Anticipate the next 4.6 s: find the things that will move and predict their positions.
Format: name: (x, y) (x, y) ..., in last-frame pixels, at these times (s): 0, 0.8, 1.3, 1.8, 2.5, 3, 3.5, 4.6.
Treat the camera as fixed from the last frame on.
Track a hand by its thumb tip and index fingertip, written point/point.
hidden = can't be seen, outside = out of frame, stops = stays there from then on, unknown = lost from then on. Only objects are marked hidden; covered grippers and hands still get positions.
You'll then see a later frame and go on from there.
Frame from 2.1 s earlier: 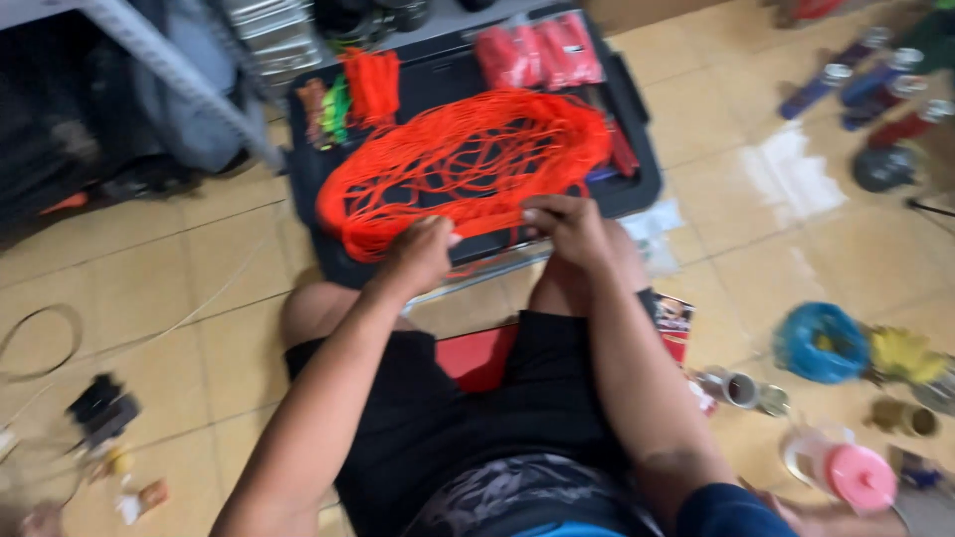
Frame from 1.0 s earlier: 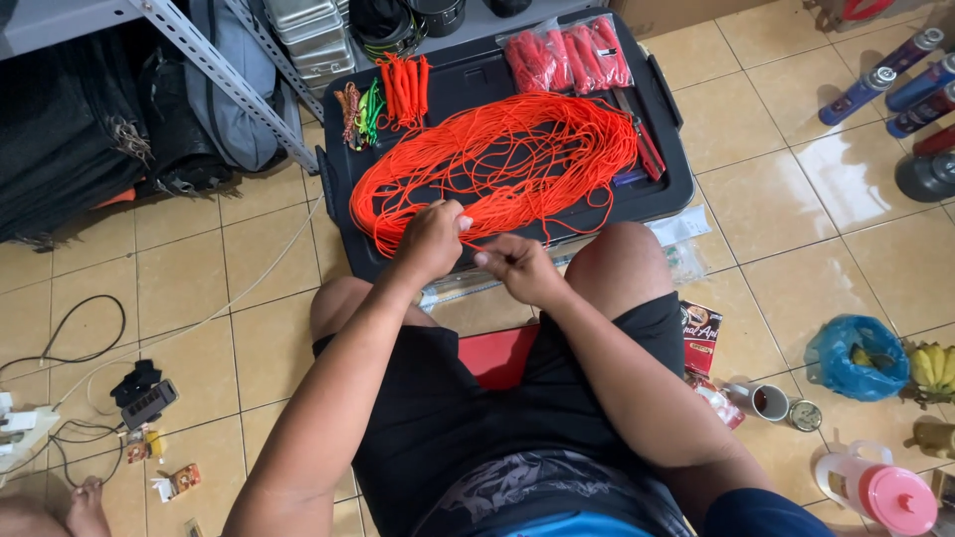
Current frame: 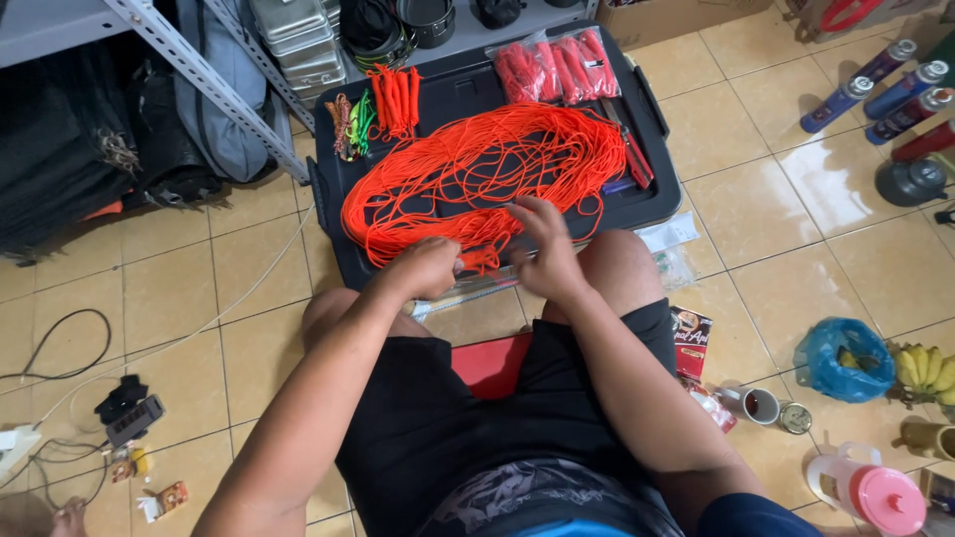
small orange cord bundle: (475, 260) (460, 308) (474, 312) (460, 257) (344, 204) (184, 245) (182, 235) (487, 267)
left hand: (446, 275)/(453, 278) (448, 318)/(445, 335) (496, 255)/(516, 281) (461, 289)/(459, 291) (348, 205)/(361, 222) (215, 267)/(217, 244) (197, 248)/(220, 256) (485, 281)/(485, 303)
right hand: (517, 248)/(506, 209) (483, 303)/(471, 299) (484, 301)/(486, 318) (571, 218)/(543, 221) (821, 40)/(815, 39) (920, 22)/outside outside/(947, 8) (501, 264)/(490, 237)

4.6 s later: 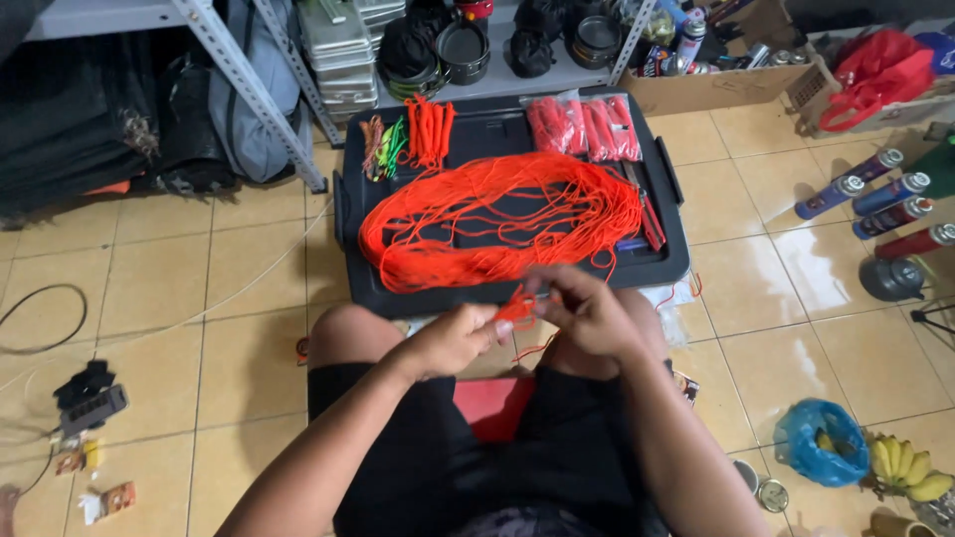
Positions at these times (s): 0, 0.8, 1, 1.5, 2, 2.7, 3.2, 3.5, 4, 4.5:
small orange cord bundle: (512, 312) (520, 341) (527, 337) (511, 326) (510, 327) (500, 341) (503, 356) (482, 388) (484, 381) (506, 348)
left hand: (506, 324)/(502, 345) (520, 346)/(508, 370) (518, 349)/(507, 364) (508, 342)/(494, 340) (505, 331)/(510, 330) (496, 350)/(499, 341) (500, 350)/(505, 362) (497, 332)/(489, 368) (516, 348)/(516, 362) (508, 346)/(515, 359)
right hand: (529, 311)/(521, 284) (528, 360)/(514, 339) (537, 362)/(518, 317) (523, 328)/(518, 320) (523, 326)/(509, 315) (505, 346)/(500, 331) (505, 348)/(501, 346) (501, 368)/(495, 367) (510, 356)/(509, 362) (519, 345)/(516, 337)

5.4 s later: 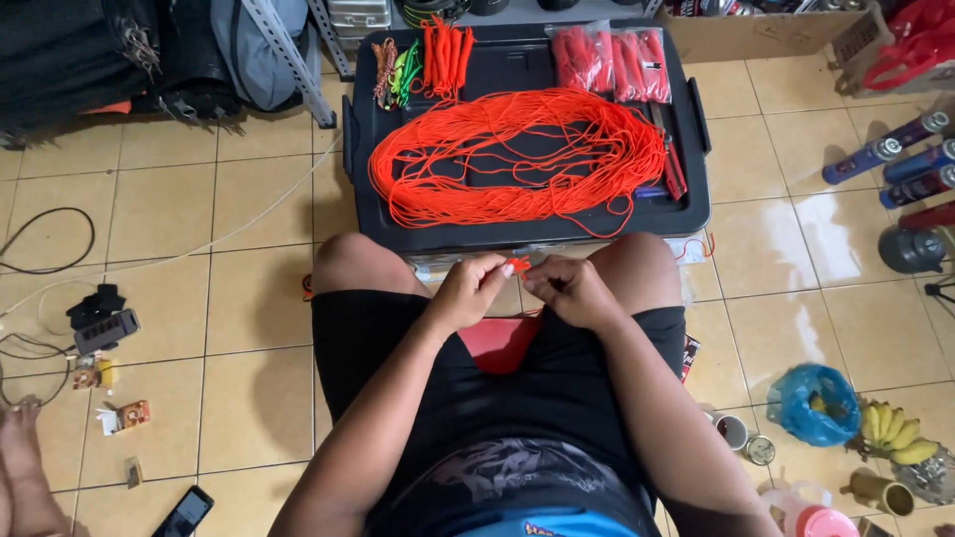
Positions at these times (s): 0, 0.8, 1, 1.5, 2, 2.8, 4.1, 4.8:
small orange cord bundle: (515, 267) (532, 300) (523, 276) (522, 281) (518, 271) (516, 266) (531, 271) (534, 266)
left hand: (508, 268)/(513, 278) (529, 298)/(539, 307) (520, 278)/(528, 288) (517, 275)/(522, 291) (515, 268)/(520, 282) (510, 262)/(518, 269) (521, 269)/(525, 286) (531, 270)/(536, 280)
right hand: (525, 289)/(522, 282) (526, 276)/(527, 272) (525, 281)/(524, 280) (530, 268)/(526, 264) (527, 288)/(520, 284) (525, 281)/(522, 289) (536, 271)/(528, 260) (535, 264)/(532, 260)

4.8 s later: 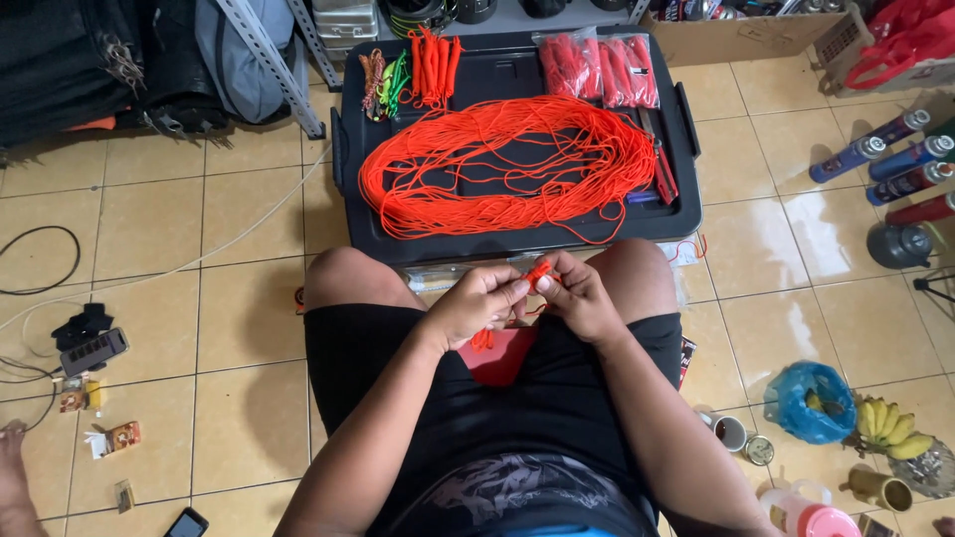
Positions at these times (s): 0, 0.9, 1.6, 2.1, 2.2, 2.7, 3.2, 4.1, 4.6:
small orange cord bundle: (530, 279) (523, 304) (532, 279) (534, 274) (537, 273) (509, 266) (528, 315) (528, 297) (530, 278)
left hand: (528, 284)/(533, 294) (513, 304)/(504, 318) (533, 280)/(535, 305) (539, 283)/(543, 282) (535, 284)/(541, 284) (505, 277)/(506, 281) (519, 315)/(515, 328) (522, 304)/(522, 316) (529, 288)/(534, 297)
right hand: (531, 278)/(528, 274) (525, 287)/(525, 288) (532, 280)/(526, 277) (535, 272)/(534, 274) (539, 270)/(538, 272) (528, 292)/(523, 290) (523, 293)/(525, 297) (530, 288)/(523, 270) (531, 282)/(528, 280)

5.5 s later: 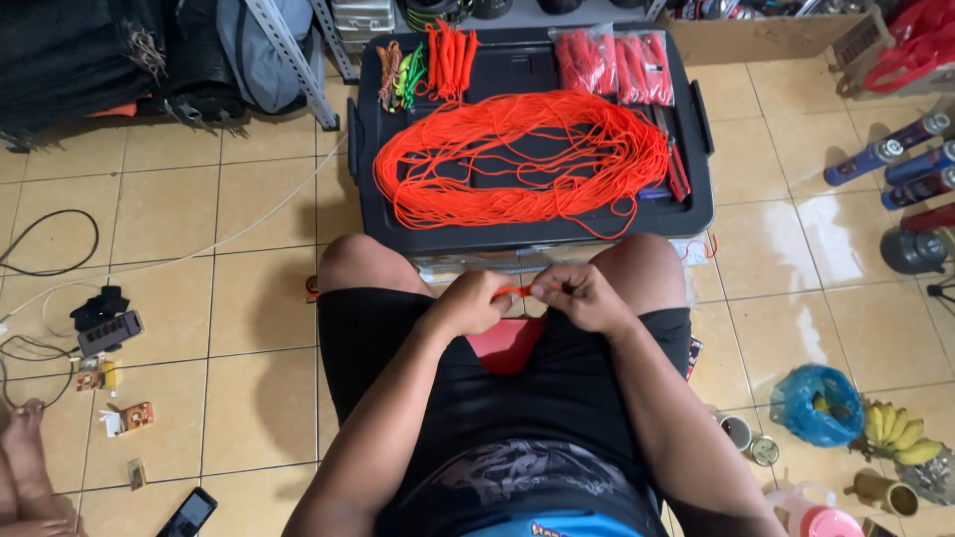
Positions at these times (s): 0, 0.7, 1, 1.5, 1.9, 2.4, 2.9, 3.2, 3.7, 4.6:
small orange cord bundle: (515, 291) (511, 281) (531, 304) (528, 264) (526, 263) (538, 261) (534, 258) (507, 262) (519, 284) (526, 262)
left hand: (509, 296)/(507, 303) (510, 286)/(502, 293) (524, 307)/(525, 313) (526, 270)/(531, 272) (523, 269)/(529, 272) (532, 273)/(537, 287) (525, 262)/(534, 269) (502, 268)/(506, 269) (515, 284)/(524, 291) (524, 268)/(529, 272)
right hand: (529, 294)/(529, 292) (523, 309)/(521, 307) (535, 287)/(534, 287) (532, 265)/(533, 267) (531, 265)/(529, 268) (536, 261)/(535, 265) (535, 269)/(530, 277) (527, 295)/(522, 294) (521, 298)/(525, 307) (532, 275)/(525, 261)

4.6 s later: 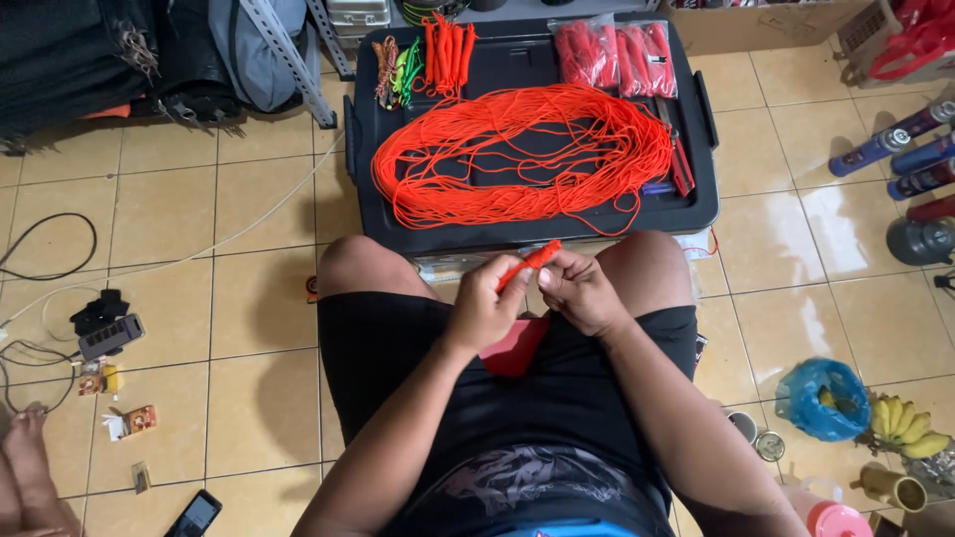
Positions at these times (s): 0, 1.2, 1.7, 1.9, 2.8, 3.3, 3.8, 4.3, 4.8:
small orange cord bundle: (528, 264) (532, 300) (520, 272) (534, 306) (534, 271) (542, 263) (551, 255) (523, 265) (524, 248)
left hand: (527, 271)/(532, 275) (516, 298)/(518, 310) (509, 276)/(512, 286) (518, 302)/(522, 311) (540, 260)/(532, 241) (547, 246)/(542, 236) (535, 258)/(543, 271) (511, 268)/(506, 280) (508, 255)/(509, 264)
right hand: (535, 277)/(527, 263) (539, 272)/(537, 272) (524, 304)/(525, 312) (534, 287)/(532, 287) (529, 274)/(533, 274) (537, 262)/(540, 267) (545, 261)/(541, 263) (536, 279)/(533, 282) (523, 290)/(532, 307)

